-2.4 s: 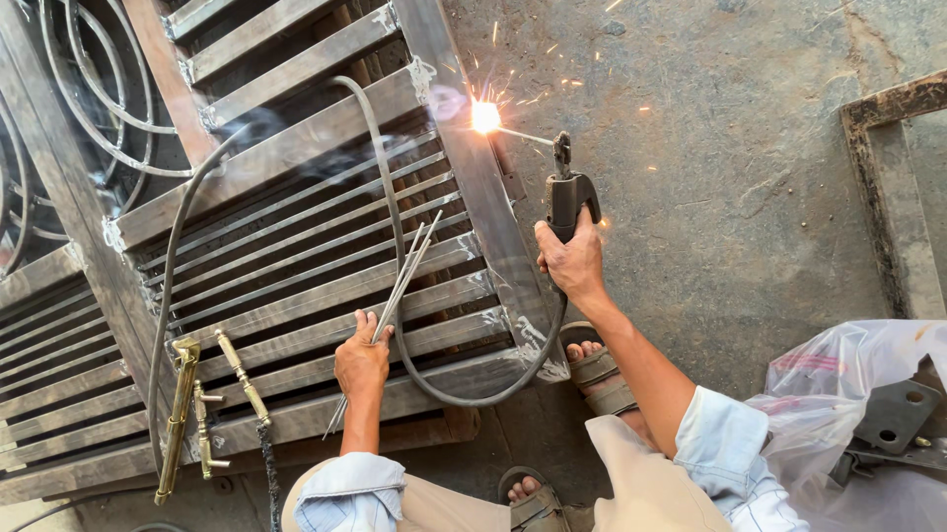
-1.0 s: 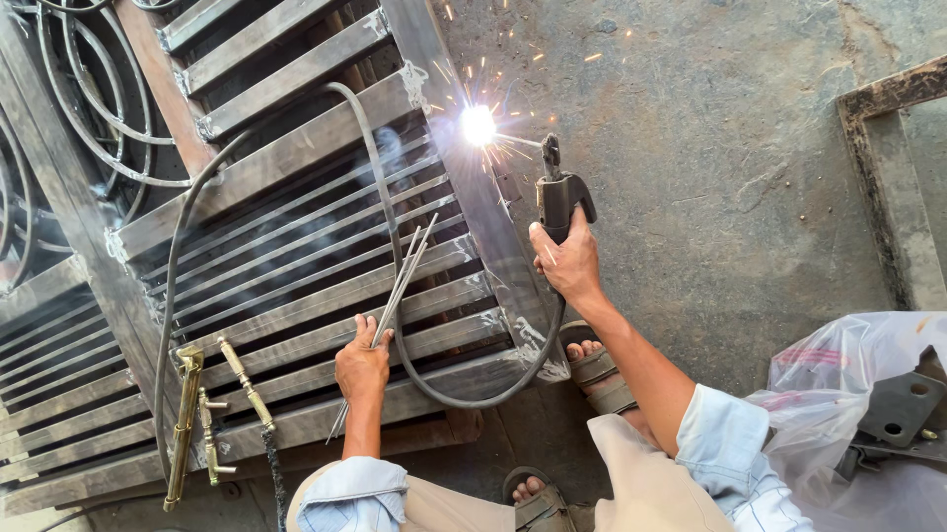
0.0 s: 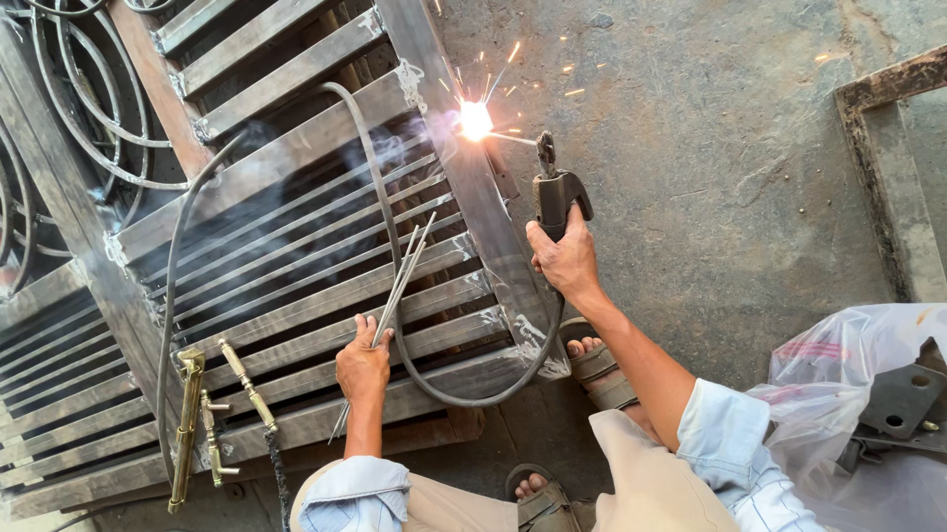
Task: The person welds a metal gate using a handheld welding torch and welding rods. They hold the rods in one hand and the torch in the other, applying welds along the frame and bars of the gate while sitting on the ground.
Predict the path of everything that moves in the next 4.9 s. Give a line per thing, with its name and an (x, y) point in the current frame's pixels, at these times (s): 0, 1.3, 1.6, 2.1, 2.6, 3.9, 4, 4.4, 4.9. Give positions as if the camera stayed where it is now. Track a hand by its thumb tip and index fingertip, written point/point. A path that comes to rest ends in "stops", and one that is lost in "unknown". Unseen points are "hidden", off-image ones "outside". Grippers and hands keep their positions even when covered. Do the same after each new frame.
black welding torch (electrode holder): (555, 195) (555, 198) (553, 198) (593, 247) (576, 245) stops
right hand: (531, 225)/(544, 206) (530, 226)/(544, 217) (530, 228)/(545, 218) (568, 270)/(581, 251) (551, 268)/(566, 260) stops

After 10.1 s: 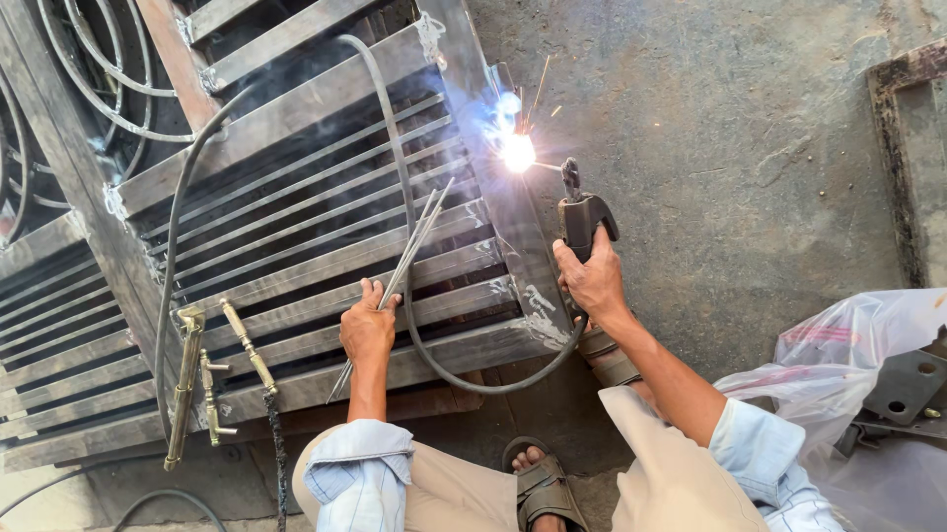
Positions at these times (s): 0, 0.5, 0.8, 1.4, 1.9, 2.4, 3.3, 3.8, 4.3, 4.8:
black welding torch (electrode holder): (580, 219) (581, 219) (581, 219) (581, 219) (578, 220) (601, 211) (458, 185) (466, 155) stops
bunch of thin grey welding rods: (389, 290) (390, 290) (390, 289) (391, 289) (381, 284) (413, 249) (327, 321) stops
left hand: (397, 296)/(379, 282) (397, 296)/(379, 283) (397, 296)/(378, 281) (397, 296)/(379, 282) (392, 283)/(379, 283) (422, 254)/(407, 255) (343, 311)/(302, 303) (340, 309)/(323, 322) stops
right hand: (557, 243)/(570, 236) (556, 244)/(570, 238) (556, 244)/(571, 240) (557, 244)/(570, 239) (556, 246)/(571, 235) (572, 243)/(591, 223) (487, 213)/(464, 172) (488, 184)/(479, 141) (491, 178)/(483, 136) (494, 177)/(483, 135)

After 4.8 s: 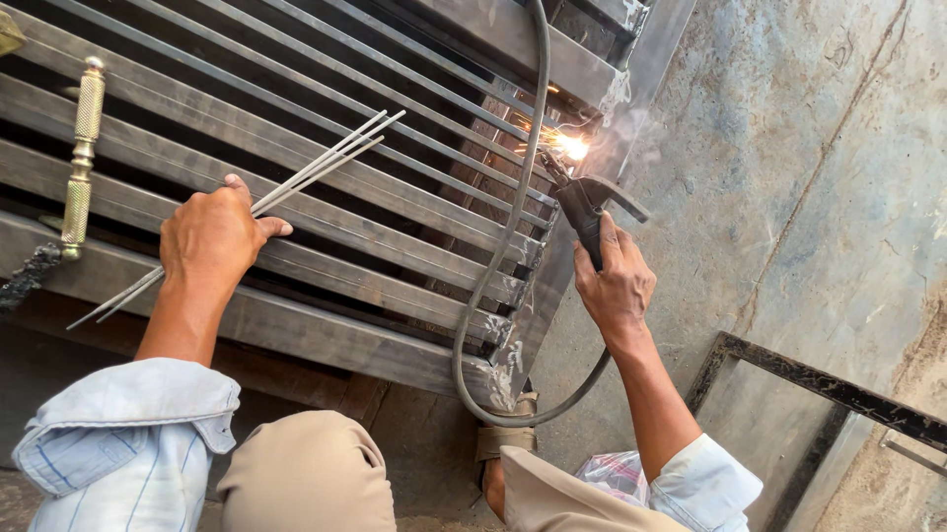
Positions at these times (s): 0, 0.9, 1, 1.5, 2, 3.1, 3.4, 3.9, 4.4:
black welding torch (electrode holder): (583, 210) (582, 211) (582, 212) (581, 210) (580, 254) (579, 235) stops
left hand: (289, 224)/(236, 202) (289, 225)/(235, 193) (289, 225)/(234, 193) (288, 223)/(236, 193) (287, 223)/(238, 197) (288, 225)/(234, 187) (288, 225)/(235, 188) (288, 225)/(237, 192) (288, 225)/(235, 180)
right hand: (580, 246)/(608, 213) (579, 244)/(604, 210) (580, 244)/(604, 211) (580, 244)/(603, 211) (579, 282)/(604, 253) (579, 266)/(604, 234) stops

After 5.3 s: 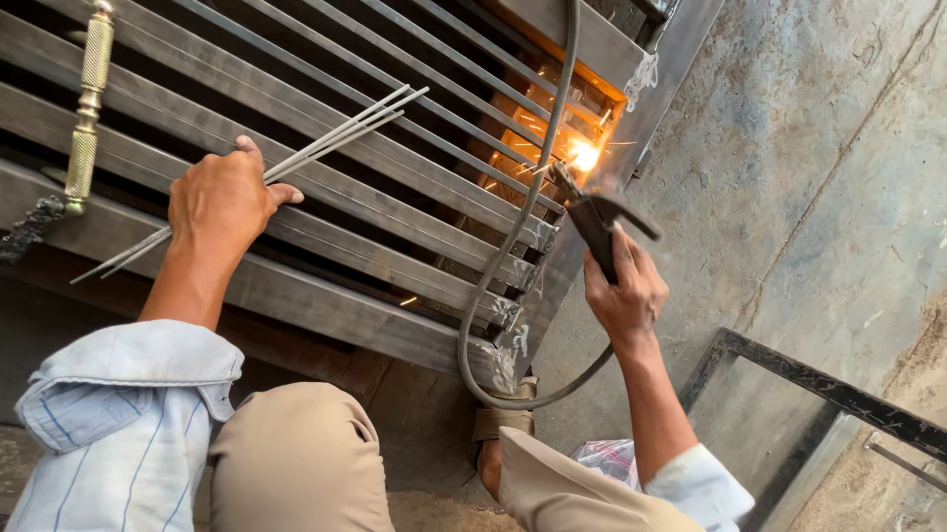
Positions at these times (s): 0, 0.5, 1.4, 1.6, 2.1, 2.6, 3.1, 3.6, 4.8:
black welding torch (electrode holder): (595, 226) (592, 252) (588, 237) (588, 237) (587, 236) (587, 235) (586, 234) (591, 251) (581, 254)
left hand: (299, 193)/(250, 163) (299, 193)/(247, 156) (299, 192)/(250, 171) (300, 194)/(252, 180) (298, 193)/(251, 175) (298, 193)/(251, 175) (297, 191)/(253, 174) (298, 194)/(247, 161) (297, 192)/(242, 143)
right hand: (591, 254)/(615, 225) (588, 280)/(613, 252) (588, 268)/(611, 239) (588, 267)/(611, 237) (587, 267)/(609, 238) (587, 266)/(609, 237) (586, 265)/(608, 236) (589, 275)/(613, 247) (581, 283)/(604, 255)

